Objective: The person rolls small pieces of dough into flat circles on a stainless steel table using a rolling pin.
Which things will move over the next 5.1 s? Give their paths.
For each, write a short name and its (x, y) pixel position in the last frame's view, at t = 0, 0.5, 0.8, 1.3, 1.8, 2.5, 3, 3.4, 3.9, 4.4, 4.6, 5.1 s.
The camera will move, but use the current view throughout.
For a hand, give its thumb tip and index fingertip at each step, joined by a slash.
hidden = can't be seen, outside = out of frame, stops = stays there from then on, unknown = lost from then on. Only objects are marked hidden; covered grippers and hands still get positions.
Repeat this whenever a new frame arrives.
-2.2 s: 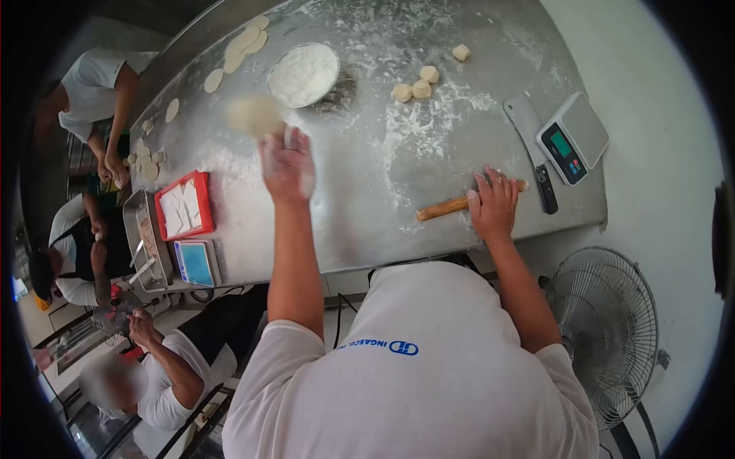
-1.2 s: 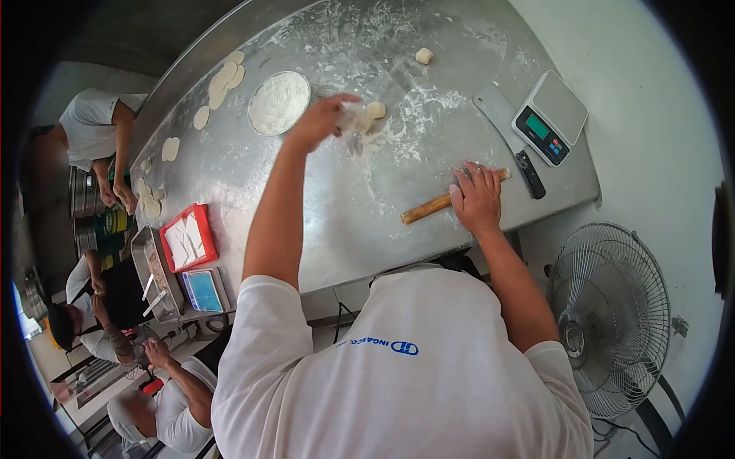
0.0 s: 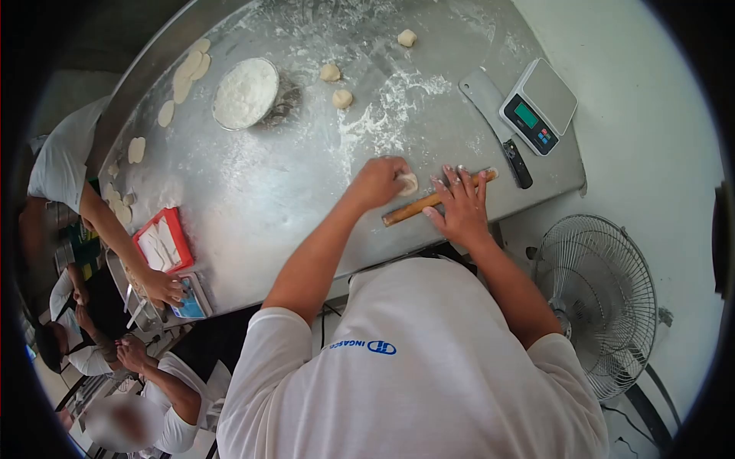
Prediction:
wooden rolling pin: (440, 197) (428, 174) (431, 160) (435, 177) (435, 195) (430, 158) (431, 181) (433, 198) (422, 184) (417, 164) (429, 200) (427, 195)
piece of dough: (405, 182) (397, 166) (398, 167) (401, 173) (400, 181) (394, 166) (395, 179) (395, 177) (393, 174) (386, 165) (392, 184) (385, 180)
left hand: (405, 184)/(404, 172) (395, 166)/(388, 158) (391, 161)/(383, 153) (399, 179)/(393, 172) (395, 183)/(389, 174) (386, 165)/(383, 158) (387, 180)/(383, 173) (385, 169)/(383, 162) (383, 164)/(380, 156) (379, 160)/(378, 153) (379, 180)/(375, 174) (371, 170)/(371, 161)
right hand: (429, 206)/(437, 177) (414, 168)/(422, 139) (402, 140)/(414, 111) (412, 166)/(422, 134) (420, 197)/(430, 167) (397, 136)/(408, 106) (409, 173)/(415, 141) (422, 205)/(429, 176) (409, 178)/(415, 147) (393, 144)/(401, 115) (419, 202)/(423, 173) (416, 197)/(421, 167)

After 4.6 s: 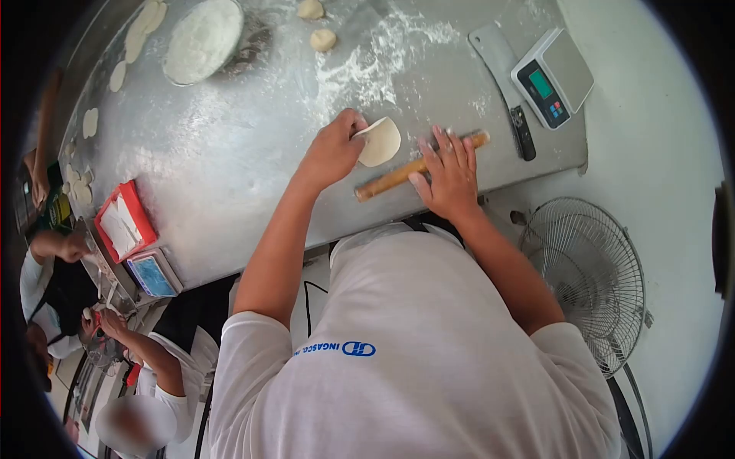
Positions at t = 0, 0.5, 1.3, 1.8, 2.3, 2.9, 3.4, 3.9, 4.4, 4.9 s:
wooden rolling pin: (423, 165) (420, 159) (431, 150) (431, 149) (431, 149) (430, 149) (427, 157) (426, 160) (423, 155) (417, 143)
piece of dough: (378, 142) (369, 135) (119, 77) stops
piece of dough: (323, 40) (323, 40) (323, 40) (302, 35) (209, 42) (229, 36) (399, 144) (395, 133) (393, 128) (388, 131)
left hand: (364, 140)/(360, 132) (355, 127)/(355, 115) (194, 76)/(201, 56) (305, 38)/(299, 24) (211, 36)/(200, 43) (230, 38)/(228, 25) (398, 143)/(397, 127) (389, 134)/(382, 128) (388, 127)/(380, 120) (380, 127)/(372, 121)
right hand: (410, 166)/(418, 132) (407, 160)/(416, 125) (428, 146)/(435, 123) (430, 143)/(435, 120) unknown

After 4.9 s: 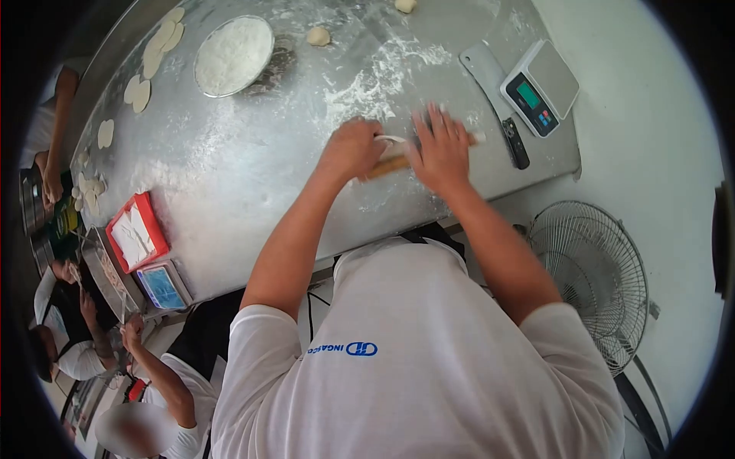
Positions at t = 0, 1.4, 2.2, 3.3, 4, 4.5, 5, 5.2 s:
wooden rolling pin: (417, 157) (420, 134) (413, 154) (410, 153) (417, 182) (415, 182) (410, 167) (406, 165)
piece of dough: (390, 147) (376, 131) (385, 145) (382, 145) (383, 158) (374, 150) (371, 151) (370, 161)
left hand: (383, 144)/(376, 138) (378, 138)/(371, 124) (376, 141)/(372, 132) (377, 136)/(373, 129) (371, 151)/(369, 146) (364, 150)/(362, 138) (365, 145)/(361, 136) (361, 156)/(356, 153)
right hand: (405, 146)/(417, 112) (386, 106)/(398, 73) (400, 141)/(411, 107) (397, 136)/(409, 103) (409, 180)/(415, 148) (410, 185)/(415, 154) (400, 164)/(406, 130) (391, 150)/(396, 116)

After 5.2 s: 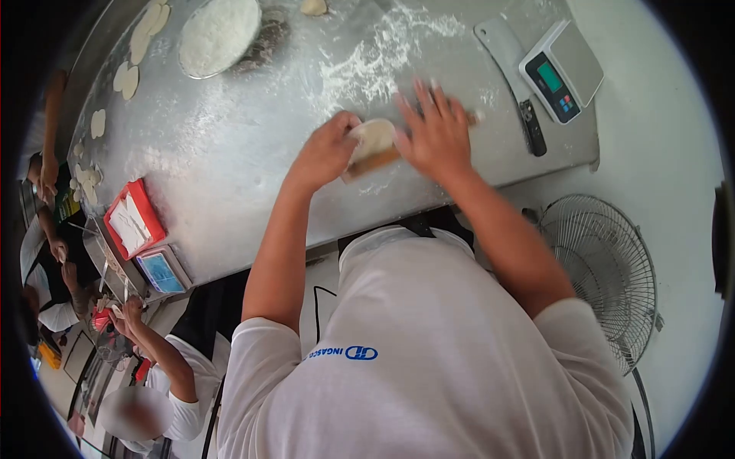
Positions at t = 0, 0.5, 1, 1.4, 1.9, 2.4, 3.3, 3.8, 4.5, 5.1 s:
wooden rolling pin: (411, 147) (433, 160) (442, 154) (444, 153) (442, 155) (430, 131) (433, 150) (436, 152) (437, 157) (436, 142)
piece of dough: (314, 6) (314, 6) (321, 10) (351, 60) (362, 75) (387, 127) (392, 135) (397, 137) (399, 146) (391, 134)
piece of dough: (372, 140) (273, 81) (101, 98) stops
left hand: (361, 136)/(355, 132) (220, 110)/(229, 86) (311, 13)/outside (361, 89)/(351, 57) (366, 73)/(355, 67) (381, 126)/(377, 114) (386, 129)/(380, 121) (386, 128)/(380, 121) (389, 142)/(383, 136) (382, 140)/(377, 127)
right hand: (394, 129)/(401, 92) (435, 154)/(438, 129) (444, 146)/(450, 125) (445, 146)/(452, 124) (445, 150)/(451, 129) (412, 108)/(426, 72) (417, 150)/(430, 112) (419, 138)/(433, 103) (417, 148)/(427, 113) (405, 121)/(415, 86)

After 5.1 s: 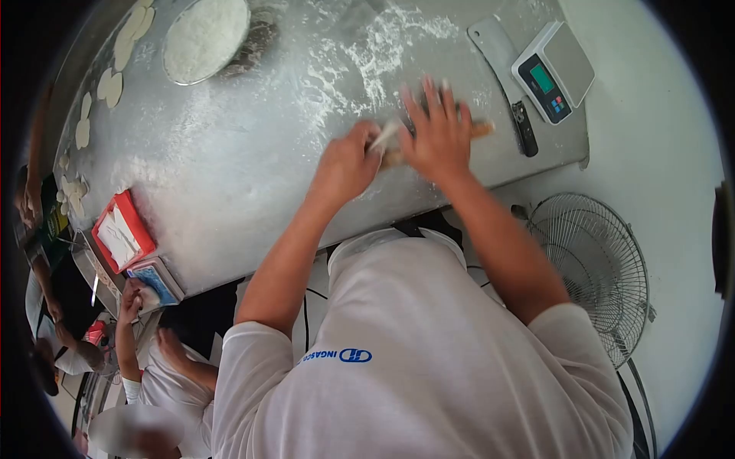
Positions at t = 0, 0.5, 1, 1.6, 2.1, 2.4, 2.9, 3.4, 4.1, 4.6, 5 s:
wooden rolling pin: (431, 146) (432, 160) (432, 180) (425, 172) (426, 177) (408, 119) (437, 157) (440, 154) (439, 153) (440, 164) (425, 108)
piece of dough: (386, 140) (392, 154) (390, 148) (383, 147) (375, 142) (364, 121) (104, 98) (89, 110) stops
piece of dough: outside outside outside outside outside outside outside outside (218, 31) (362, 85) (385, 126)
left hand: (376, 146)/(370, 132) (374, 146)/(369, 139) (372, 141)/(370, 139) (365, 150)/(363, 136) (360, 143)/(358, 138) (365, 129)/(358, 112) (131, 128)/(137, 103) outside (220, 28)/(210, 30) (359, 90)/(349, 76) (390, 106)/(376, 96)
right hand: (398, 125)/(409, 89) (410, 156)/(417, 120) (416, 178)/(423, 143) (412, 176)/(421, 140) (410, 173)/(416, 139) (371, 80)/(380, 46) (434, 146)/(440, 124) (437, 143)/(443, 121) (433, 140)/(439, 119) (429, 173)/(438, 142) (398, 65)/(413, 31)

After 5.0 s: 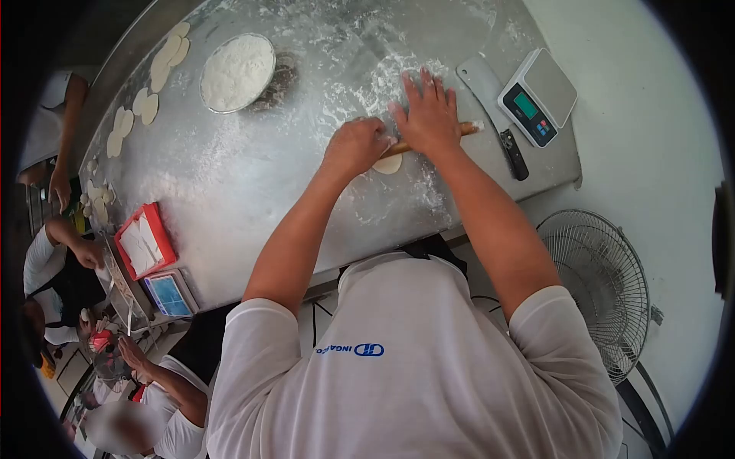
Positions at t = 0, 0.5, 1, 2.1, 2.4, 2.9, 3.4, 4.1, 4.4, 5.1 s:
wooden rolling pin: (421, 141) (424, 138) (418, 152) (414, 156) (420, 179) (413, 166) (413, 148) (418, 184) (413, 149) (414, 144)
left hand: (391, 140)/(380, 132) (386, 136)/(377, 125) (383, 153)/(379, 146) (376, 160)/(371, 152) (379, 150)/(374, 143) (378, 148)/(373, 142) (383, 148)/(378, 138) (372, 152)/(370, 148) (372, 155)/(366, 145) (374, 143)/(371, 134)
right hand: (397, 105)/(408, 74) (394, 105)/(407, 73) (395, 123)/(408, 92) (392, 132)/(401, 99) (408, 177)/(417, 146) (397, 148)/(406, 116) (384, 116)/(394, 86) (408, 179)/(415, 148) (383, 118)/(393, 84) (381, 109)/(389, 79)

